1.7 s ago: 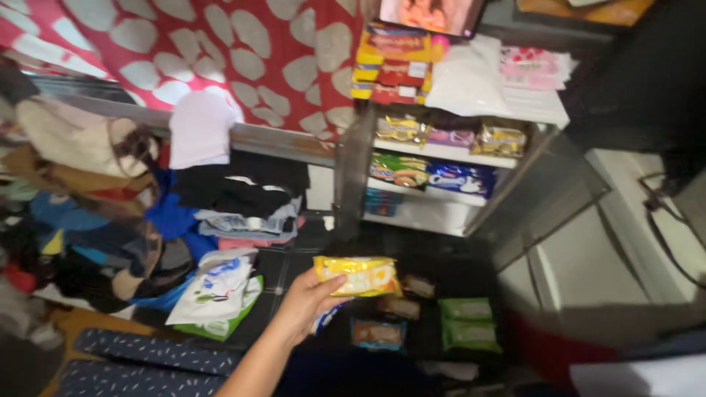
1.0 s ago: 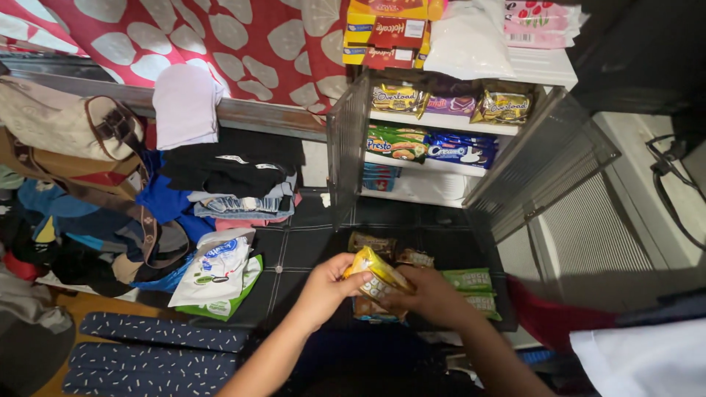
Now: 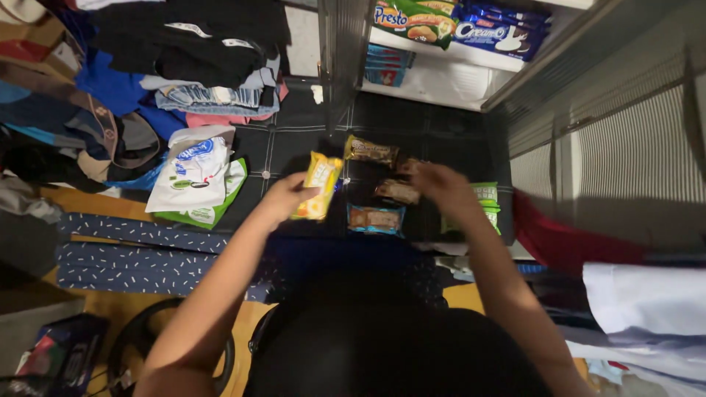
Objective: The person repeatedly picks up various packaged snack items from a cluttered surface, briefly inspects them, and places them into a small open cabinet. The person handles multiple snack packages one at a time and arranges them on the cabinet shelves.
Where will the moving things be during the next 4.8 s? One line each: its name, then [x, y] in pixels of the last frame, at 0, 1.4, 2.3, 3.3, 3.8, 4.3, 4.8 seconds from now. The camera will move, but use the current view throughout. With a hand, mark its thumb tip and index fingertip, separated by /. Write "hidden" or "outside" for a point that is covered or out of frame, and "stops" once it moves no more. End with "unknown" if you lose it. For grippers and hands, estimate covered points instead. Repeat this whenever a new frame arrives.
yellow snack packet: [318, 186] [337, 186] [338, 168] [357, 189] stops
gold Overload snack packet: [372, 151] [372, 151] [372, 151] [384, 138] [409, 178] [394, 184] [409, 208]
light blue and brown snack packet: [376, 219] [337, 223] [349, 211] [360, 208] [360, 214] stops
left hand: [319, 191]/[317, 181] [329, 193]/[334, 186] [324, 185]/[321, 163] [344, 198]/[340, 177] [378, 169]/[375, 160] [376, 176]/[381, 162] [393, 182]/[401, 178]
right hand: [414, 183]/[418, 170] [348, 223]/[338, 213] [368, 224]/[358, 198] [385, 156]/[390, 137] [406, 194]/[411, 158] [406, 180]/[401, 171] [428, 194]/[413, 183]

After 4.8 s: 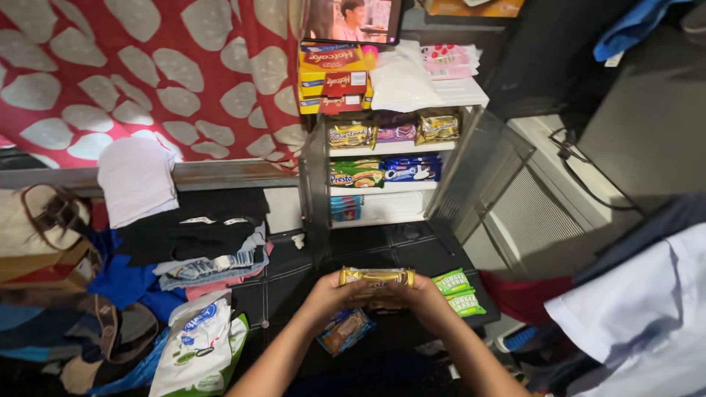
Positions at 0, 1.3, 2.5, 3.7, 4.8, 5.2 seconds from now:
gold Overload snack packet: [376, 282] [365, 280] [367, 266] [372, 259] [377, 262] [380, 260]
left hand: [364, 282]/[370, 280] [337, 283]/[340, 286] [345, 273]/[353, 270] [345, 253]/[353, 258] [370, 271]/[371, 259] [368, 269]/[370, 260]
right hand: [391, 284]/[379, 282] [387, 276]/[380, 281] [404, 271]/[401, 273] [409, 255]/[405, 256] [398, 261]/[395, 263] [395, 270]/[388, 264]

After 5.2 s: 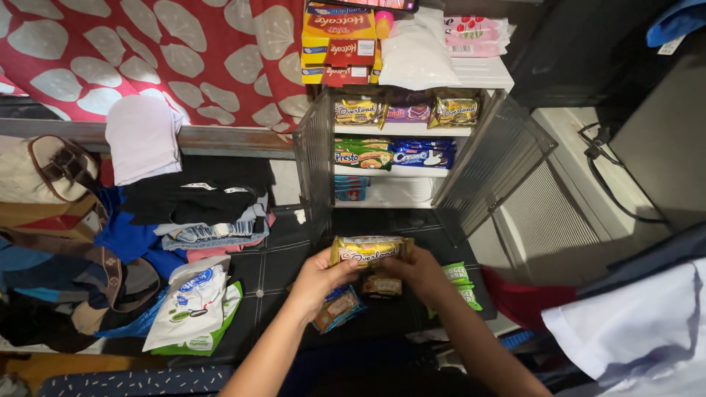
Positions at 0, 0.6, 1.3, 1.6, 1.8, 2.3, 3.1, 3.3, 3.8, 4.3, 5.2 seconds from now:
left hand: [355, 261]/[360, 250] [353, 262]/[356, 254] [364, 274]/[364, 257] [362, 271]/[361, 262] [363, 272]/[363, 261] [358, 270]/[361, 261] [357, 270]/[361, 259] [359, 271]/[363, 258] [359, 269]/[364, 260] [365, 271]/[365, 260] [358, 273]/[362, 261]
right hand: [386, 263]/[381, 254] [386, 266]/[381, 257] [387, 264]/[385, 257] [382, 273]/[382, 256] [381, 270]/[382, 258] [382, 275]/[381, 258] [385, 275]/[384, 266] [385, 273]/[383, 265] [383, 271]/[383, 254] [380, 271]/[383, 256] [382, 278]/[380, 259]

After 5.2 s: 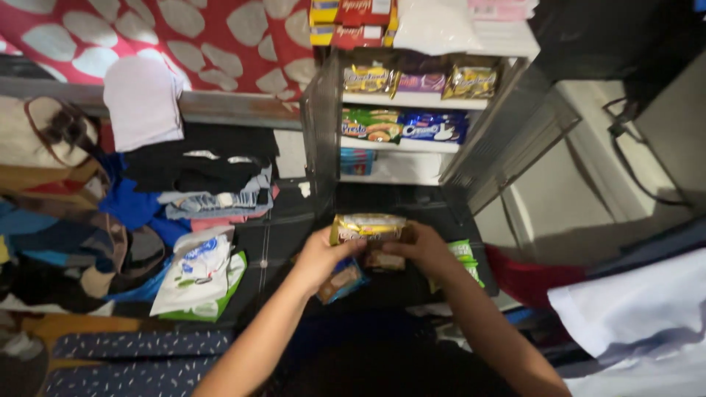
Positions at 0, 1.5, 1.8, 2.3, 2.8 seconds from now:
gold Overload snack packet: [370, 228] [373, 238] [370, 239] [356, 244] [326, 299]
left hand: [362, 244]/[365, 232] [363, 246]/[365, 236] [364, 249]/[362, 239] [351, 260]/[350, 247] [315, 319]/[316, 299]
right hand: [386, 249]/[384, 230] [384, 243]/[383, 230] [381, 247]/[379, 233] [364, 255]/[365, 244] [339, 307]/[339, 290]

